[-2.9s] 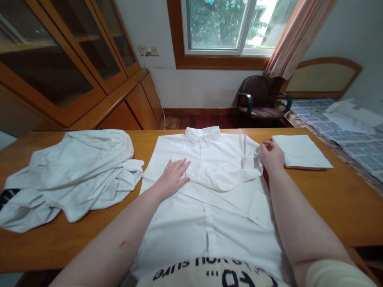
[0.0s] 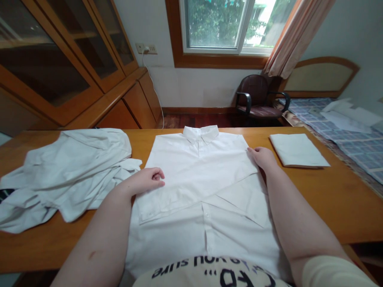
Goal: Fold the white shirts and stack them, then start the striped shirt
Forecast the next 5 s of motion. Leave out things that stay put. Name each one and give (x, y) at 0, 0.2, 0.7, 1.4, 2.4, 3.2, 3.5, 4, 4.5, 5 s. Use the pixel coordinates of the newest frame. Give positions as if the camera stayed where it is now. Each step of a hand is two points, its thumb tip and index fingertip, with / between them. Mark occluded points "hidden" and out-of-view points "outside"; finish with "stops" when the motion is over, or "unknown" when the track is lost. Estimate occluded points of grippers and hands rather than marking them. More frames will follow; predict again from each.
left hand: (162, 185)/(163, 181) (164, 180)/(161, 183) (166, 177)/(162, 180) (166, 176)/(161, 180) (167, 174)/(164, 177) (166, 173)/(164, 177) (177, 170)/(173, 165) (201, 187)/(198, 168) (178, 194)/(174, 174) (177, 193)/(172, 174)
right hand: (248, 149)/(251, 155) (248, 151)/(250, 155) (240, 151)/(238, 146) (233, 156)/(235, 147) (236, 146)/(240, 136) (215, 167)/(217, 153) (215, 168)/(217, 154) unknown

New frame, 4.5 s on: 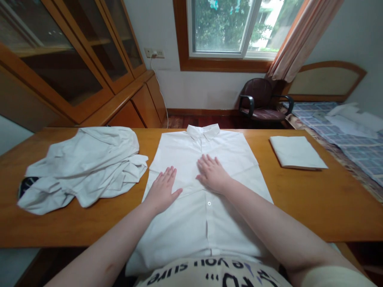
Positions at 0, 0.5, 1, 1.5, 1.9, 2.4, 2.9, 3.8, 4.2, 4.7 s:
left hand: (180, 188)/(177, 170) (180, 188)/(176, 170) (179, 187)/(175, 171) (159, 150)/(156, 144) (158, 148)/(156, 142) (162, 154)/(161, 152) (159, 154)/(160, 152) (155, 159)/(156, 156) (158, 157)/(160, 155) (159, 157)/(157, 162)
right hand: (199, 175)/(200, 160) (227, 154)/(231, 145) (234, 151)/(239, 143) (251, 146)/(250, 145) (252, 147)/(251, 146) (247, 152)/(247, 154) (251, 152)/(251, 153) (261, 156)/(262, 156) (255, 158)/(255, 157) (253, 156)/(254, 159)

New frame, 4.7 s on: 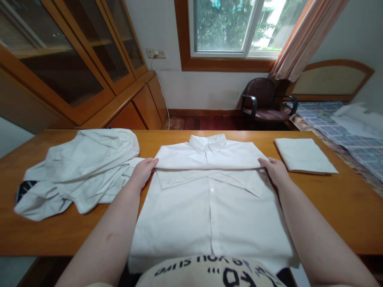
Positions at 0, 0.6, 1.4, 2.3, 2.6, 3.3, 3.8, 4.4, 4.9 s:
white button-up collared shirt: (211, 194) (211, 193) (211, 194) (212, 201) (212, 201) (212, 202) (212, 198) (213, 193) (213, 188)
left hand: (159, 160)/(158, 165) (165, 167)/(162, 164) (160, 159)/(160, 159) (157, 170)/(159, 172) (161, 169)/(165, 162) unknown
right hand: (258, 160)/(259, 162) (254, 164)/(259, 167) (261, 159)/(262, 159) (267, 170)/(264, 172) (267, 166)/(266, 169) (263, 165)/(254, 173) (265, 171)/(262, 179) (254, 178)/(243, 168) (232, 168)/(236, 152)

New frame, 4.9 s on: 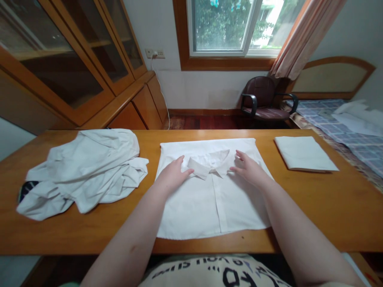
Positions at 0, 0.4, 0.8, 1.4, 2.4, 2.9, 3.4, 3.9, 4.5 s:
left hand: (191, 169)/(184, 156) (193, 170)/(196, 167) (191, 198)/(196, 191) (161, 163)/(159, 167) (180, 168)/(177, 156) (184, 173)/(176, 156) (189, 174)/(180, 154) (221, 161)/(220, 149) (179, 154)/(172, 144)
right hand: (232, 167)/(236, 150) (235, 166)/(235, 165) (250, 189)/(244, 182) (260, 160)/(262, 167) (260, 163)/(267, 164) (219, 164)/(221, 152) (239, 165)/(246, 153) stops

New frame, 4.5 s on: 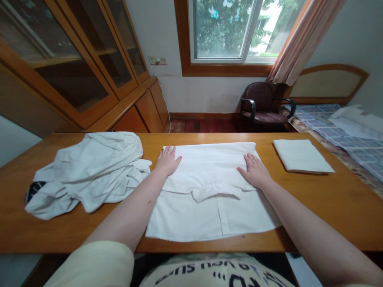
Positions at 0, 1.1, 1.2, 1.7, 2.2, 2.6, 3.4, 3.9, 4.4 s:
white button-up collared shirt: (214, 190) (214, 190) (214, 190) (214, 190) (214, 189) (214, 189) (215, 187) (216, 175) (214, 169)
left hand: (181, 156)/(174, 147) (181, 156)/(174, 147) (181, 156)/(175, 147) (171, 154)/(162, 150) (169, 153)/(159, 142) (171, 165)/(171, 151) (171, 167)/(175, 152) (171, 159)/(170, 151) (164, 156)/(166, 156)
right hand: (239, 167)/(246, 156) (233, 150)/(240, 142) (238, 150)/(246, 143) (248, 151)/(254, 147) (250, 150)/(258, 141) (256, 155)/(252, 153) (257, 163)/(255, 161) (261, 160)/(263, 157) (260, 159)/(259, 159)

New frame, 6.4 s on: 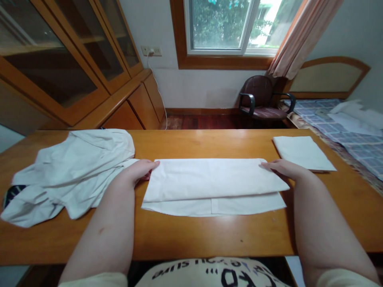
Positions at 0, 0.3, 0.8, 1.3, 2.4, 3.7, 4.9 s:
white button-up collared shirt: (214, 184) (213, 172) (213, 170) (214, 173) (214, 175) (214, 180) (214, 180)
left hand: (163, 164)/(156, 170) (164, 160)/(160, 160) (159, 159)/(160, 158) (163, 167)/(163, 165) (161, 172)/(156, 163) (199, 175)/(193, 157) (210, 157)/(203, 146)
right hand: (260, 166)/(268, 173) (262, 156)/(263, 157) (265, 159)/(264, 161) (265, 166)/(262, 166) (265, 176)/(262, 171) (198, 175)/(202, 160) (230, 155)/(241, 146)

